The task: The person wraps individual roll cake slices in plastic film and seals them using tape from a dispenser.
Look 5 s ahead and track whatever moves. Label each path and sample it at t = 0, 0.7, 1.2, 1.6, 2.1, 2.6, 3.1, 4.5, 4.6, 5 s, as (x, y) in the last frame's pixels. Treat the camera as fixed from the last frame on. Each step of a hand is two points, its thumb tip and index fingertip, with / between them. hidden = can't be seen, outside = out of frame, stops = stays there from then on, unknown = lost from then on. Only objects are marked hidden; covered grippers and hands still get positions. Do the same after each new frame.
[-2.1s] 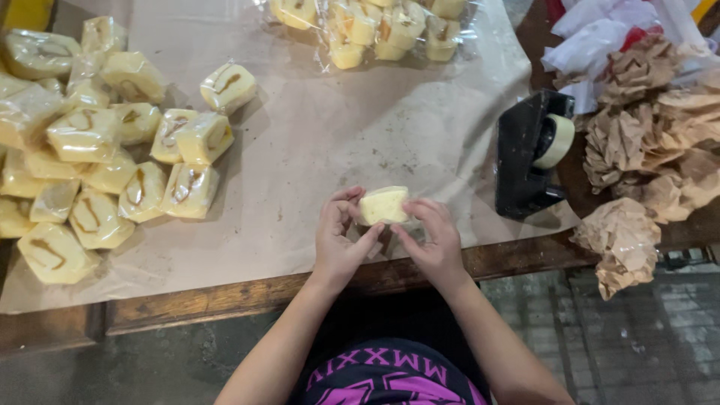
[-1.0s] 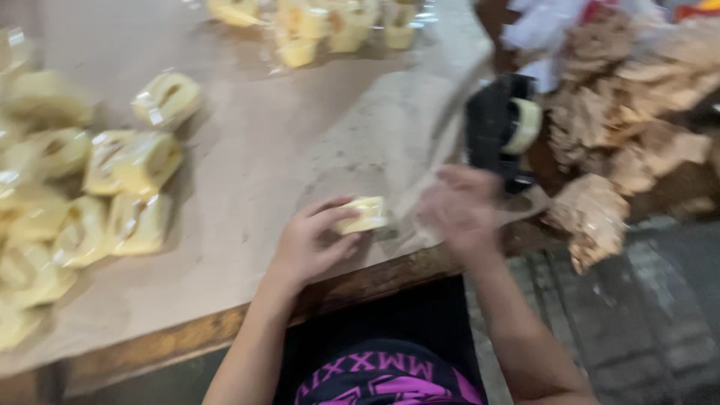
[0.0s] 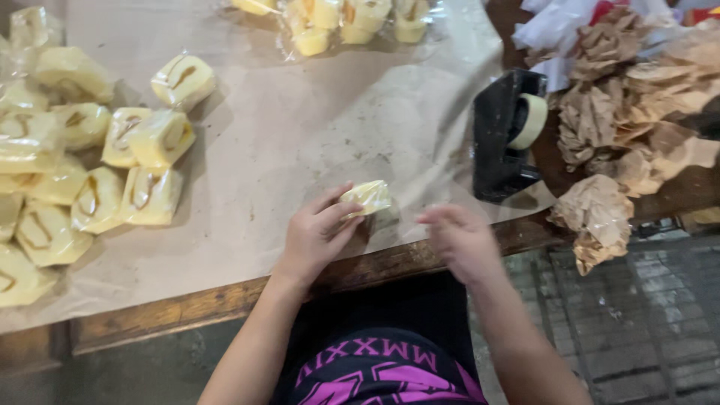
plastic-wrapped roll cake slice: (367, 199) (357, 214) (346, 225) (344, 225) (348, 229) (346, 226) (349, 236) (335, 206) stops
left hand: (358, 219)/(358, 205) (335, 223)/(342, 198) (340, 246)/(308, 205) (334, 247)/(336, 220) (339, 252)/(340, 225) (341, 244)/(345, 229) (333, 230)/(343, 221) (321, 234)/(326, 218) (319, 236)/(327, 219) (321, 247)/(327, 210)
right hand: (434, 216)/(426, 213) (353, 203)/(358, 170) (393, 207)/(390, 192) (362, 251)/(366, 218) (393, 241)/(396, 225) (358, 242)/(356, 231) (360, 243)/(355, 224) (422, 224)/(407, 222) (373, 221)/(359, 211) (336, 216)/(349, 175)

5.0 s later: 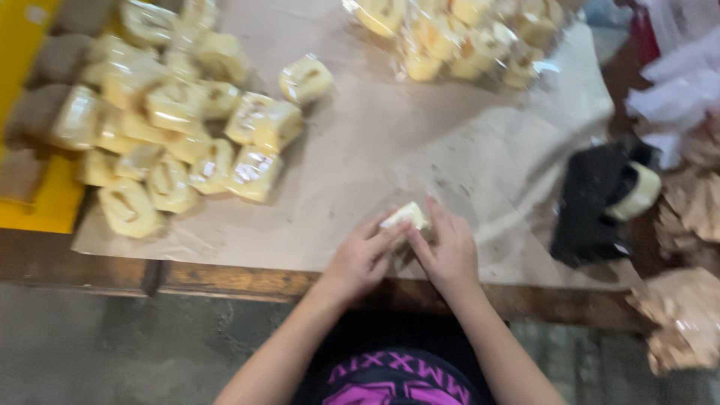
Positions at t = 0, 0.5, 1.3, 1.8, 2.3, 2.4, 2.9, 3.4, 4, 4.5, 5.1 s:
plastic-wrapped roll cake slice: (404, 220) (232, 132) (228, 106) stops
plastic-wrapped roll cake slice: (472, 9) (472, 9) outside (418, 222) (420, 207) (420, 207) (410, 211) (438, 212) (442, 212) (435, 215) (428, 230)
left hand: (386, 252)/(402, 219) (251, 149)/(241, 122) (355, 209)/(345, 176) (395, 235)/(406, 201) (402, 230)/(403, 219) (403, 230)/(409, 215) (395, 212)/(402, 200) (402, 237)/(419, 219) (400, 235)/(419, 216) (408, 237)/(422, 210) (414, 261)/(399, 202)
right hand: (408, 227)/(428, 192) (443, 112)/(453, 76) (453, 59)/outside (423, 249)/(431, 197) (426, 234)/(433, 216) (429, 235)/(430, 217) (418, 216)/(414, 206) (632, 213)/(620, 217) (538, 262)/(536, 265) (424, 227)/(433, 199) (409, 244)/(411, 212)

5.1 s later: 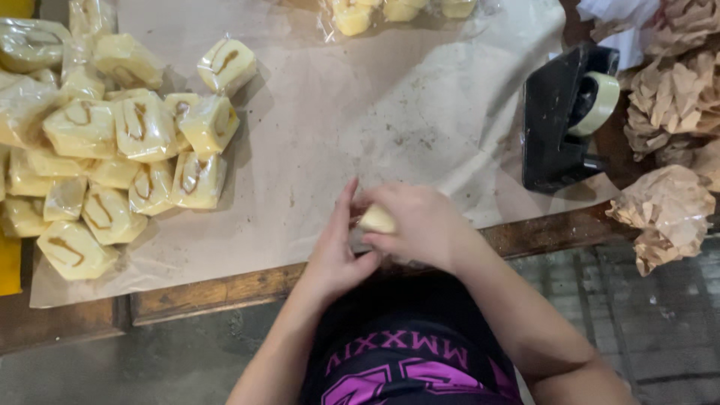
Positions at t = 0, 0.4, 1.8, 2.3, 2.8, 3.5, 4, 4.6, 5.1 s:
plastic-wrapped roll cake slice: (377, 219) (373, 216) (389, 243) (360, 195) (368, 198) (379, 200) (331, 204) (130, 17) (130, 17)
left hand: (378, 250)/(351, 189) (367, 244)/(348, 211) (369, 243)/(378, 220) (367, 220)/(370, 207) (359, 226)/(361, 215) (360, 229)/(357, 203) (301, 227)/(291, 206) outside (312, 6)/outside
right hand: (367, 235)/(362, 200) (424, 212)/(418, 195) (407, 228)/(405, 218) (594, 123)/(578, 138) (527, 215)/(522, 207) (376, 208)/(382, 170) (348, 240)/(338, 201) (452, 244)/(447, 233) (500, 239)/(495, 229)

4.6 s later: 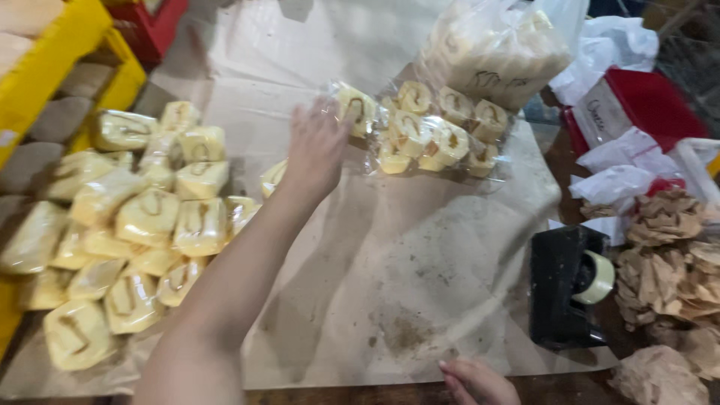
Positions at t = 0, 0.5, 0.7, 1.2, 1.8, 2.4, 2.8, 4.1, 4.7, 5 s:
plastic-wrapped roll cake slice: (356, 111) (355, 147) (382, 186) (409, 332) (384, 327) (386, 340) (401, 338) (388, 327) (369, 346) (356, 331)
left hand: (330, 143)/(349, 112) (353, 161)/(348, 128) (383, 213)/(362, 166) (390, 361)/(390, 305) (375, 350)/(372, 334) (370, 338)/(376, 323) (381, 362)/(394, 340) (370, 355)/(386, 326) (360, 367)/(361, 330) (352, 356)/(331, 325)
right hand: (451, 384)/(447, 371) (498, 387)/(494, 375) (463, 346)/(458, 329) (410, 351)/(406, 310) (400, 358)/(402, 336) (393, 337)/(391, 325) (599, 326)/(593, 323) (392, 333)/(410, 301) (421, 334)/(416, 312) (380, 363)/(383, 329)

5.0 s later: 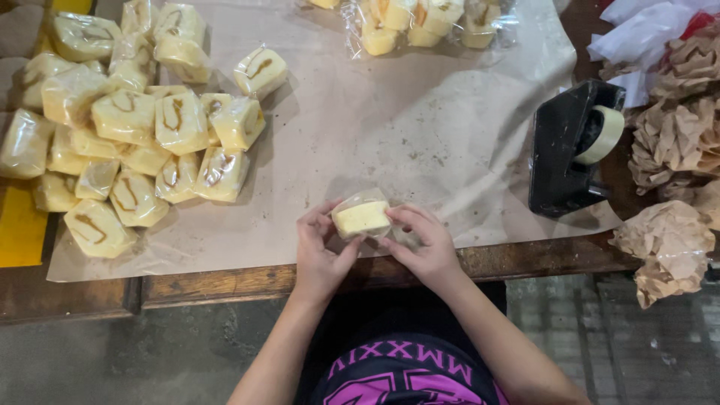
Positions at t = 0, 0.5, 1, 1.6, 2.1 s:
plastic-wrapped roll cake slice: (362, 217) (369, 226) (372, 231) (371, 224) (374, 222)
left hand: (360, 240)/(336, 212) (363, 230)/(366, 214) (352, 239)/(360, 225) (355, 246)/(359, 230) (357, 246)/(362, 231)
right hand: (389, 245)/(390, 213) (380, 230)/(380, 214) (391, 243)/(387, 222) (606, 193)/(594, 196) (420, 243)/(409, 234)

